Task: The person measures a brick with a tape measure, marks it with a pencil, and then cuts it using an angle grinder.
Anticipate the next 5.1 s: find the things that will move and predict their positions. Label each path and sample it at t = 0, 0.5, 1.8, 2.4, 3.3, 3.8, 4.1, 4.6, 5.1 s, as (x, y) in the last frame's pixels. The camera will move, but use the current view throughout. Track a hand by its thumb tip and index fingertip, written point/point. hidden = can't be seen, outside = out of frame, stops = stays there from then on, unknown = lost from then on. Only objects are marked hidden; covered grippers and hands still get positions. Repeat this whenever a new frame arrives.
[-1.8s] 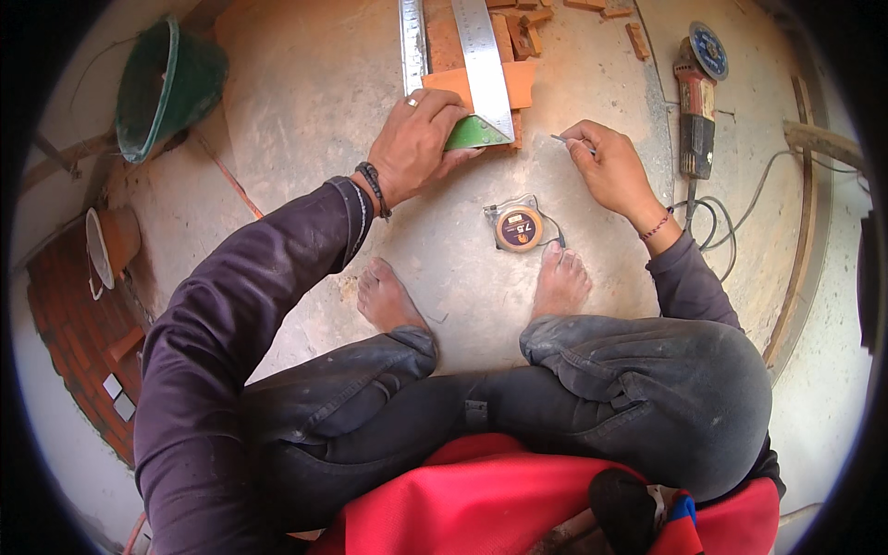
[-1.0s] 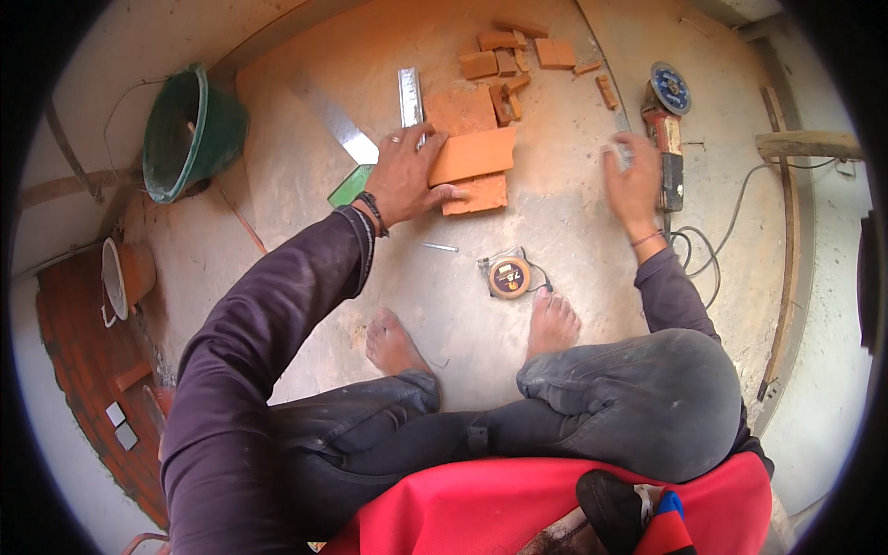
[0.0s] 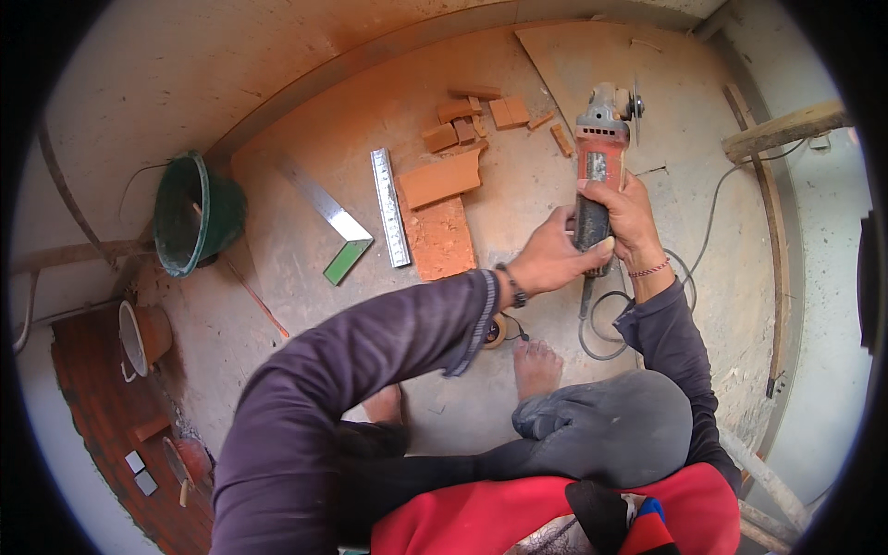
red angle grinder: (601, 164) (658, 207) (657, 218) (605, 225) (584, 230) (569, 217) (556, 223) (491, 204) (443, 207)
left hand: (605, 251)/(579, 215) (647, 307)/(659, 269) (623, 317)/(602, 259) (599, 311)/(581, 255) (583, 316)/(568, 255) (578, 300)/(544, 251) (562, 312)/(557, 254) (518, 210)/(513, 195) (422, 215)/(412, 198)
right hand: (582, 182)/(587, 173) (669, 203)/(630, 177) (639, 233)/(629, 201) (654, 214)/(608, 189) (632, 218)/(586, 204) (546, 226)/(556, 208) (537, 256)/(529, 230) (485, 241)/(515, 221) (432, 241)/(444, 223)

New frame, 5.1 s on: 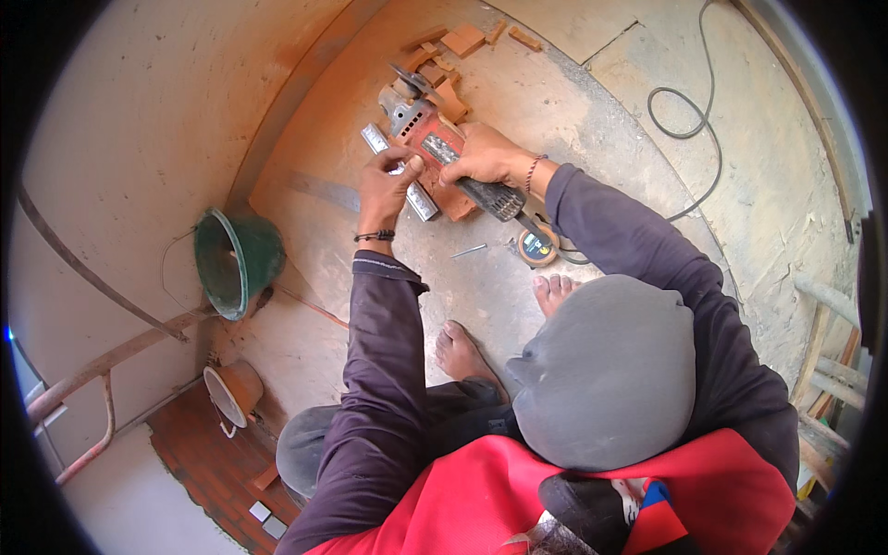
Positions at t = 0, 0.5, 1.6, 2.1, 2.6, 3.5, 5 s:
red angle grinder: (438, 144) (438, 143) (438, 142) (440, 143) (439, 142) (439, 141) (514, 87)
left hand: (426, 162)/(414, 154) (418, 149)/(398, 129) (420, 142)/(405, 134) (418, 141)/(405, 131) (418, 142)/(405, 132) (419, 143)/(404, 130) (443, 141)/(428, 121)
right hand: (443, 179)/(451, 161) (444, 176)/(454, 160) (442, 177)/(455, 164) (442, 176)/(455, 165) (442, 176)/(452, 166) (443, 175)/(456, 166) (503, 118)/(506, 109)

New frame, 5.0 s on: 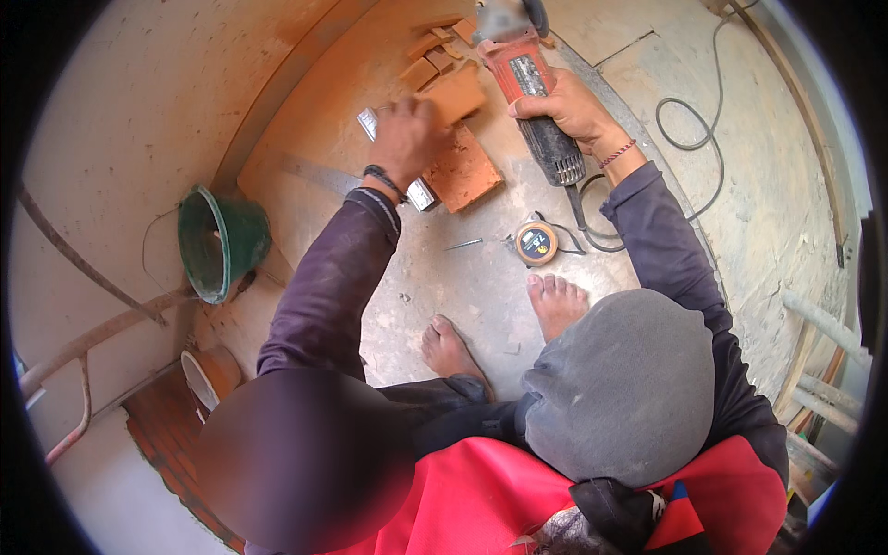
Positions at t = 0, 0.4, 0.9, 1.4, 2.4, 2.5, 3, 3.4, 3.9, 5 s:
thin orange brick tile: (450, 99) (423, 78) (417, 120) (441, 87) (448, 90) (448, 90) (450, 89) stops
red angle grinder: (526, 79) (549, 71) (456, 116) (431, 126) (435, 127) (434, 128) (436, 127) (436, 126) (437, 127) (453, 142)
left hand: (443, 129)/(430, 108) (429, 112)/(407, 89) (423, 132)/(405, 110) (415, 134)/(399, 124) (412, 132)/(404, 114) (412, 132)/(404, 114) (411, 129)/(403, 113) (409, 128)/(400, 120) (412, 128)/(400, 116) (415, 129)/(402, 108)
right hand: (512, 110)/(514, 101) (529, 94)/(533, 85) (455, 150)/(464, 135) (435, 161)/(450, 144) (438, 163)/(452, 149) (438, 163)/(452, 149) (438, 163)/(453, 153) (438, 163)/(454, 154) (439, 165)/(457, 154) (455, 179)/(467, 162)

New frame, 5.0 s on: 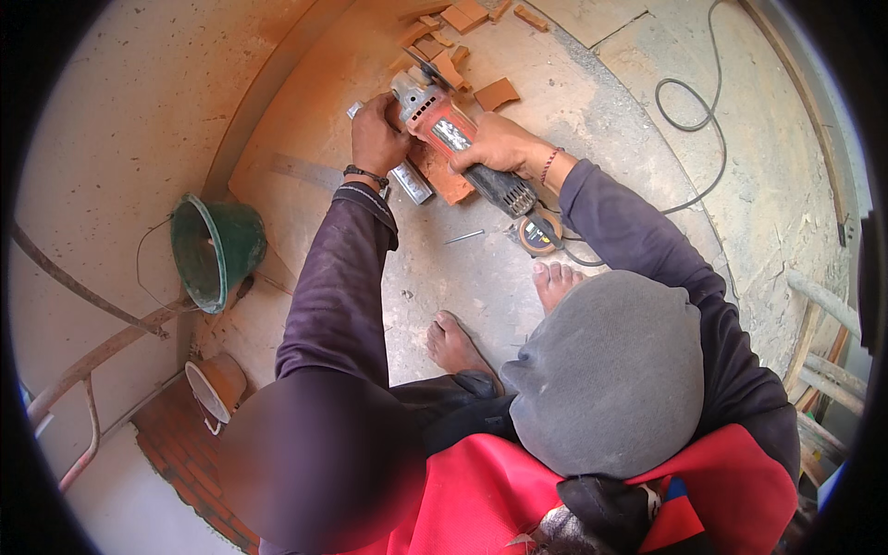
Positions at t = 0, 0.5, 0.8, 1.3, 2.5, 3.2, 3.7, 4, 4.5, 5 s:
red angle grinder: (448, 132) (447, 129) (430, 114) (436, 120) (436, 120) (430, 115) (433, 114) (440, 123) (443, 123) (447, 128)
right hand: (452, 170)/(464, 152) (449, 166)/(464, 155) (434, 153)/(448, 144) (441, 159)/(454, 149) (442, 160)/(457, 150) (436, 154)/(449, 147) (436, 152)/(448, 146) (447, 163)/(456, 149) stops

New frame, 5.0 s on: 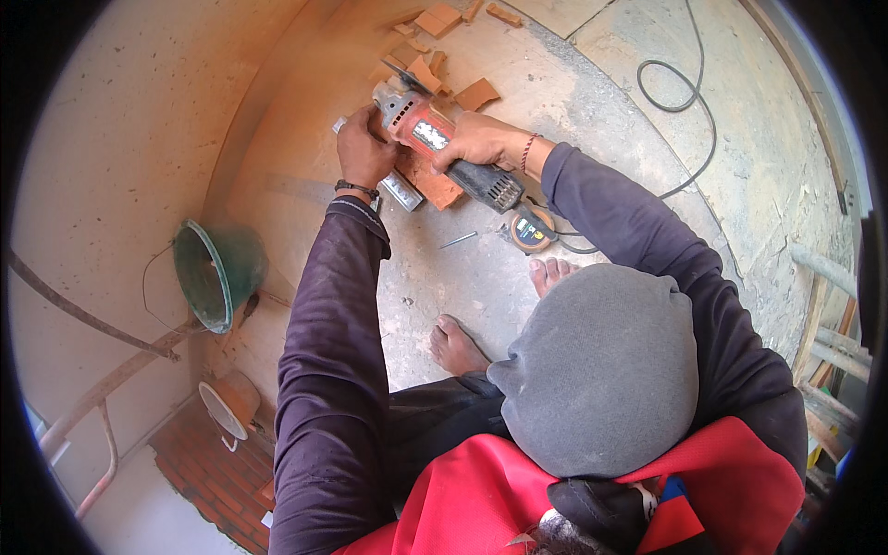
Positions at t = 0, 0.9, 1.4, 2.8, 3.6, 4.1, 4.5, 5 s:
thin orange brick tile: (423, 75) (388, 120) (396, 108) (395, 105) (380, 50) hidden hidden hidden
red angle grinder: (429, 133) (440, 130) (479, 77) outside stops
left hand: (397, 130)/(374, 108) (407, 129)/(376, 103) (403, 121)/(367, 100) (404, 119)/(368, 106) (378, 362)/(398, 347) (373, 443)/(379, 420) (436, 517)/(438, 502) (533, 515)/(518, 505)
right hand: (437, 171)/(448, 153) (447, 166)/(453, 153) (478, 113)/(478, 106) (562, 23)/(589, 9) (553, 73)/(549, 52) (298, 444)/(279, 394) outside (498, 534)/(474, 532)

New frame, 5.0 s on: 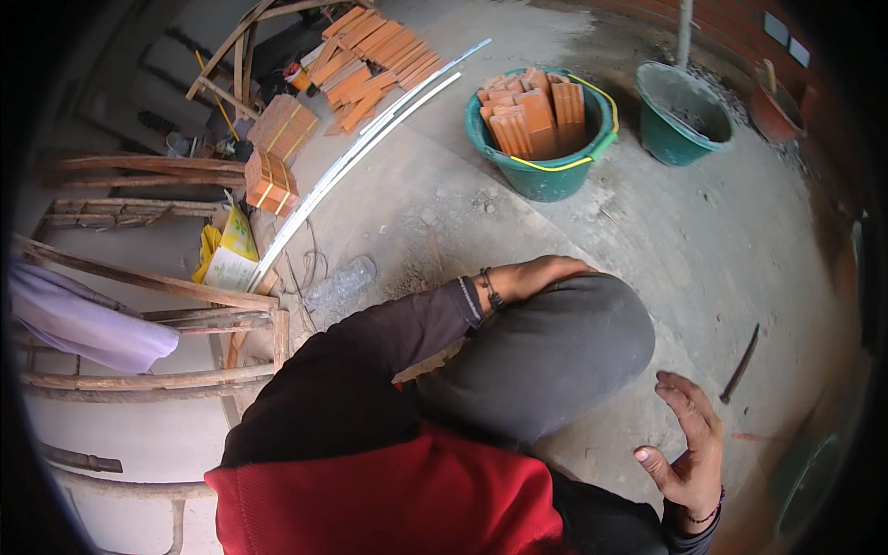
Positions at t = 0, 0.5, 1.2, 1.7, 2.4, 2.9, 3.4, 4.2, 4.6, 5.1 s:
long orange brick tile: (362, 110) (362, 110) (362, 110) (362, 110) (362, 110) (362, 110) (362, 110) (382, 115) (372, 107) (372, 107)
short ribbed brick tile: hidden hidden hidden hidden (340, 115) (340, 115) (340, 115) (340, 115) (342, 114) (315, 108)
left hand: (570, 279)/(591, 277) (513, 267)/(560, 211) (346, 394)/(365, 358) (371, 360)/(392, 353) (380, 199)/(381, 218) (316, 96)/(320, 106) (320, 135)/(325, 141) (322, 129)/(330, 136) (339, 161)/(340, 161) (343, 173)/(343, 169)
right hand: (629, 457)/(662, 391) (666, 390)/(680, 359) (573, 508)/(582, 496) (418, 213)/(444, 207) (337, 119)/(353, 116) (337, 100)/(348, 97) (374, 117)/(388, 129) (394, 122)/(403, 130) (346, 135)/(364, 134) (332, 119)/(326, 133)

